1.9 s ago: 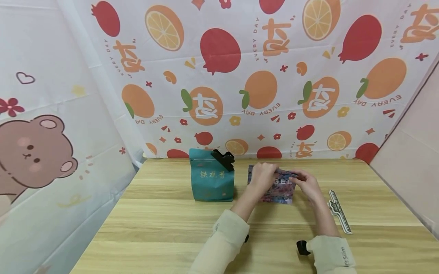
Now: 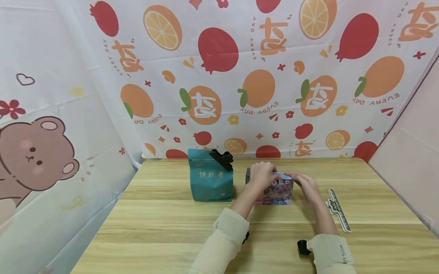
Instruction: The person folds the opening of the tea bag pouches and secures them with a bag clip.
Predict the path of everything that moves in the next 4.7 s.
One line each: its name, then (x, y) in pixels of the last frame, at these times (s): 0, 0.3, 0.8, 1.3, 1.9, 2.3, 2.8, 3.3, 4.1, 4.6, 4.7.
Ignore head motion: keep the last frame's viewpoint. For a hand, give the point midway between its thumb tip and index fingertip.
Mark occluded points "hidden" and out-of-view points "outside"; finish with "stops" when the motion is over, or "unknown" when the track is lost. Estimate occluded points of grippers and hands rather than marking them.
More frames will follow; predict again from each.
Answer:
left hand: (268, 176) (269, 177) (267, 167) (266, 167) (265, 173) (267, 175) (267, 169) stops
right hand: (278, 175) (278, 175) (274, 172) (277, 173) (275, 175) (271, 178) stops

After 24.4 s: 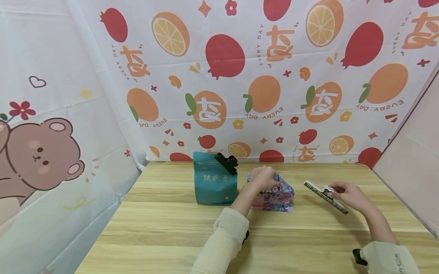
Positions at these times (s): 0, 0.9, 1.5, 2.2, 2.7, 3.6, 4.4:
long white piano-key bag clip: (327, 196) (320, 191) (316, 189) (304, 186) (296, 183) (289, 185) (287, 186)
right hand: (317, 193) (312, 188) (309, 185) (299, 183) (292, 183) (286, 185) (281, 185)

